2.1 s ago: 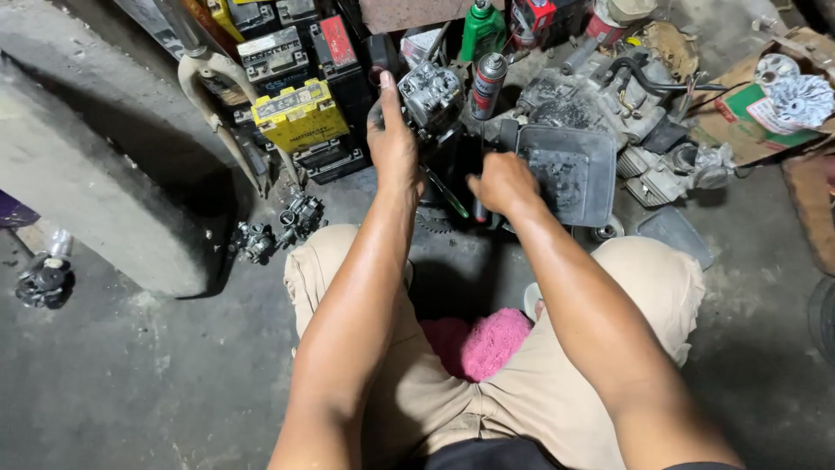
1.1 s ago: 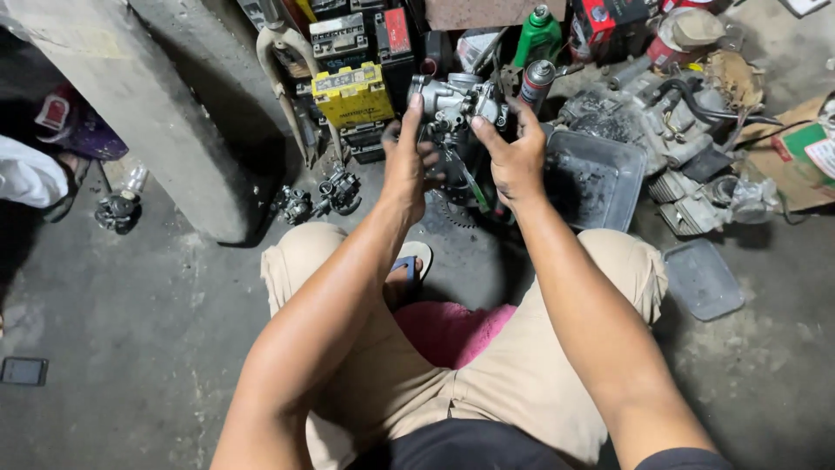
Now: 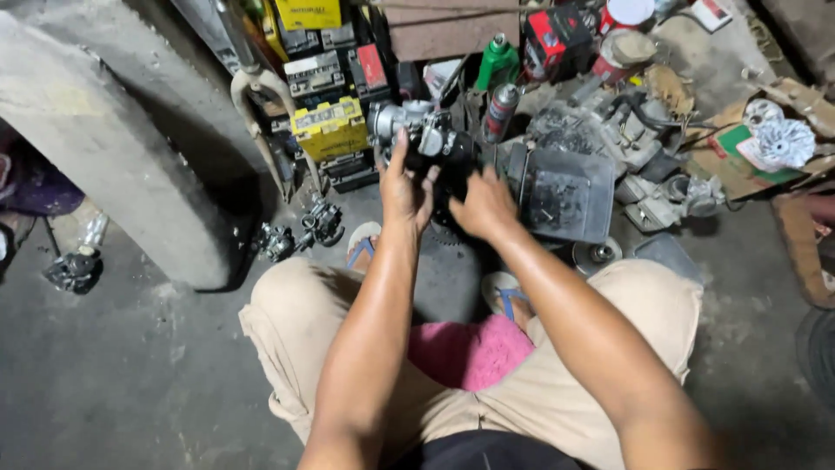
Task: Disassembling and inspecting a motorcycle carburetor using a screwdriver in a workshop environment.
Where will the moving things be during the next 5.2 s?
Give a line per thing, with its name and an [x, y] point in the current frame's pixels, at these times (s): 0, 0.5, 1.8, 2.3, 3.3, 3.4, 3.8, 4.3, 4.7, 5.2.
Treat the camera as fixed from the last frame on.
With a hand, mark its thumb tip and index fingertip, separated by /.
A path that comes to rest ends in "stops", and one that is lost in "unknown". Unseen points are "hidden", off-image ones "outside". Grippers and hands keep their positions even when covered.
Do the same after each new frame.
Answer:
silver motorcycle carburetor: [415, 133] [407, 137] [395, 136] [395, 141] [400, 138] [402, 137] [407, 141] [404, 143] stops
green-handled cleaning brush: hidden [470, 206] [474, 135] [470, 138] [478, 138] [478, 135] [475, 138] [473, 135] [474, 136] [478, 144]
left hand: [403, 126]/[381, 134] [388, 141]/[406, 136] [400, 123]/[357, 144] [399, 131]/[355, 149] [390, 126]/[365, 151] [389, 125]/[369, 148] [379, 131]/[398, 139] [378, 133]/[395, 139] [370, 133]/[399, 138] [364, 132]/[396, 135]
right hand: [449, 201]/[468, 180] [476, 208]/[481, 184] [501, 149]/[502, 143] [498, 150]/[499, 147] stops

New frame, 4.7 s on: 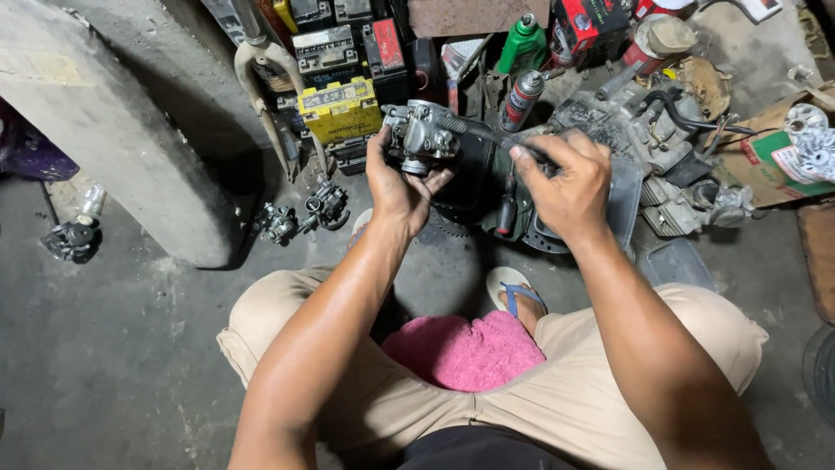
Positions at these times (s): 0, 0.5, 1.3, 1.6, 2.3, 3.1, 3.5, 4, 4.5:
silver motorcycle carburetor: [421, 134] [417, 135] [425, 136] [414, 131] [415, 129] [402, 126] [414, 120] [409, 125] [414, 121]
green-handled cleaning brush: [501, 138] [505, 146] [511, 136] [510, 139] [494, 196] [497, 162] [498, 158] [495, 159] [495, 144]
left hand: [385, 122]/[415, 127] [378, 122]/[412, 124] [389, 122]/[418, 130] [376, 119]/[409, 124] [386, 123]/[407, 126] [401, 119]/[371, 150] [395, 109]/[405, 133] [399, 115]/[387, 148] [400, 107]/[406, 135]
right hand: [517, 153]/[524, 147] [519, 156]/[527, 150] [530, 146]/[531, 144] [531, 151]/[536, 146] [507, 201]/[505, 197] [515, 159]/[530, 160] [514, 160]/[522, 157] [515, 161]/[522, 159] [511, 151]/[515, 151]

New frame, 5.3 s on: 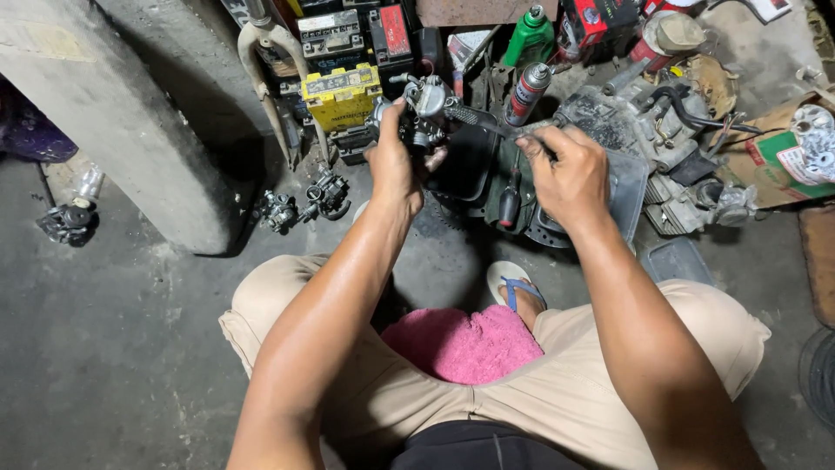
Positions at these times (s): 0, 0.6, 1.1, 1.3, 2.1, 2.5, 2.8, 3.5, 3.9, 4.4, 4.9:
green-handled cleaning brush: [506, 132] [514, 129] [496, 182] [501, 186] [507, 124] [501, 128] [502, 128] [512, 124] stops
left hand: [407, 97]/[394, 135] [416, 101]/[378, 134] [389, 101]/[418, 117] [383, 104]/[415, 114] [383, 107]/[421, 117] [385, 102]/[415, 114] [390, 99]/[410, 111] [386, 101]/[402, 110] [381, 104]/[407, 111] [380, 102]/[412, 110] [388, 102]/[415, 113]
right hand: [524, 138]/[529, 144] [535, 134]/[542, 141] [511, 189]/[510, 187] [514, 189]/[515, 187] [522, 129]/[523, 144] [519, 127]/[524, 148] [519, 133]/[533, 145] [529, 128]/[544, 142] [530, 128]/[539, 139] [529, 123]/[530, 139] [524, 126]/[531, 143]

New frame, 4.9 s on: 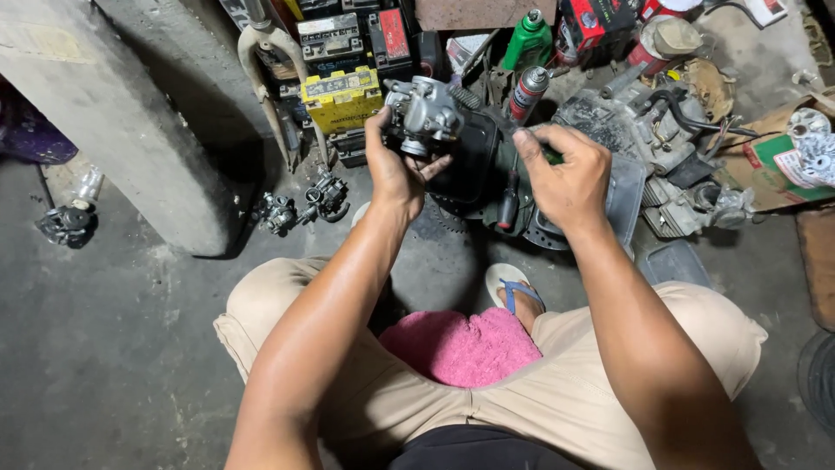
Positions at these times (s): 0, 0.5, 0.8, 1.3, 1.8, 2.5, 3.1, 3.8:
silver motorcycle carburetor: [423, 112] [412, 110] [416, 112] [410, 107] [407, 106] [423, 112] [424, 113] [435, 108]
green-handled cleaning brush: [508, 124] [504, 122] [499, 131] [488, 145] [496, 133] [508, 129] [527, 114] [540, 105]
left hand: [386, 105]/[413, 116] [406, 109]/[372, 117] [418, 116]/[371, 119] [423, 109]/[370, 118] [431, 108]/[368, 111] [434, 114]/[379, 113] [443, 122]/[375, 107] [459, 144]/[391, 84]
right hand: [520, 129]/[528, 145] [521, 132]/[533, 141] [517, 141]/[531, 148] [503, 148]/[521, 157] [510, 144]/[527, 155] [525, 135]/[538, 141] [540, 123]/[546, 140] [557, 118]/[566, 121]

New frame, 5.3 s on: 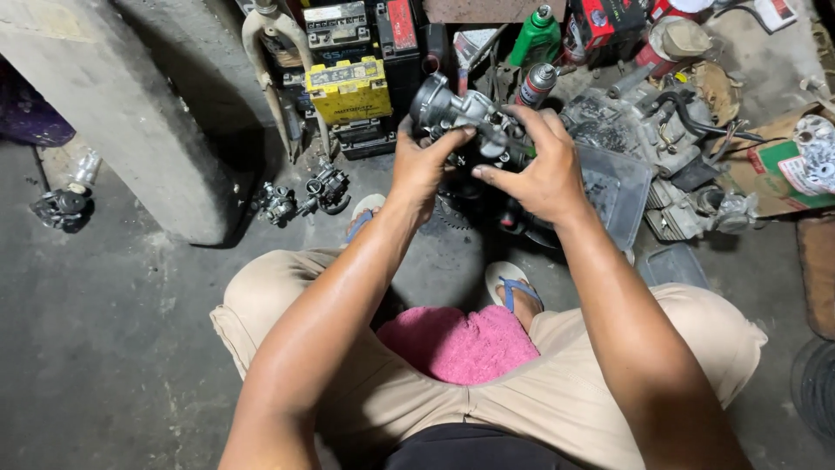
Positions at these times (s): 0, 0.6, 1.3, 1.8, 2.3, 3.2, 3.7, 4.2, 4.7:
silver motorcycle carburetor: [467, 120] [485, 118] [440, 110] [427, 104] [429, 103] [431, 107] [419, 100] stops
green-handled cleaning brush: [514, 146] [583, 100] [504, 173] [549, 100] [514, 123] [516, 117] [517, 118] [503, 124] [509, 128]
left hand: [476, 127]/[425, 110] [482, 118]/[435, 101] [437, 102]/[404, 115] [434, 96]/[387, 113] [437, 97]/[386, 111] [446, 102]/[390, 106] [417, 94]/[393, 116] [409, 92]/[392, 124] [401, 106]/[388, 133]
right hand: [478, 170]/[507, 107] [512, 125]/[513, 124] [512, 181]/[514, 177] [568, 111]/[573, 128] [536, 133]/[549, 141] [536, 127]/[549, 139] [536, 124]/[551, 137] [523, 131]/[544, 135] [527, 128]/[549, 136]

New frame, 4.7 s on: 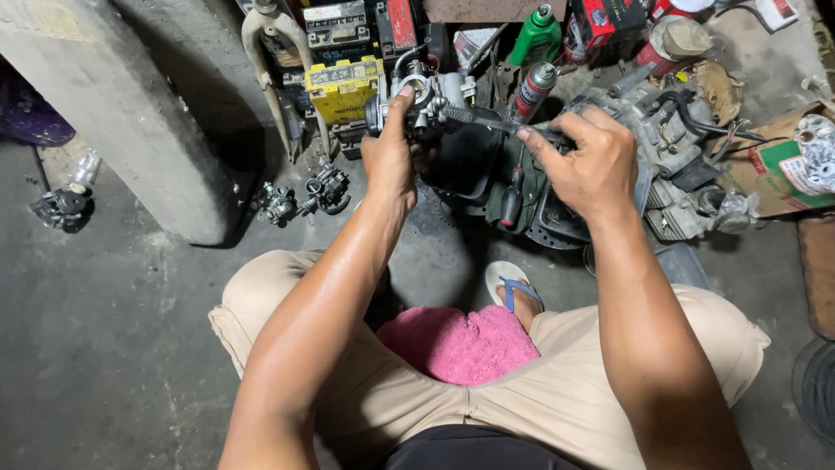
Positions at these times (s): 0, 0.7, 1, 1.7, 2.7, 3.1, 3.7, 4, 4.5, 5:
green-handled cleaning brush: [509, 128] [509, 123] [504, 128] [514, 132] [516, 143] [503, 166] [500, 184] [504, 179] [500, 186] [540, 130]
left hand: [401, 106]/[387, 133] [407, 105]/[389, 132] [411, 98]/[383, 132] [401, 87]/[408, 103] [396, 83]/[401, 96] [414, 89]/[362, 120] [433, 98]/[378, 91] [442, 104]/[381, 89] [429, 92]/[380, 90] [426, 98]/[382, 89]
right hand: [528, 128]/[550, 136] [524, 127]/[544, 135] [520, 133]/[542, 137] [529, 134]/[558, 129] [526, 143]/[555, 127] [511, 171]/[523, 154] [511, 185]/[522, 184] [512, 180]/[527, 184] [506, 193]/[520, 186] [562, 147]/[559, 149]

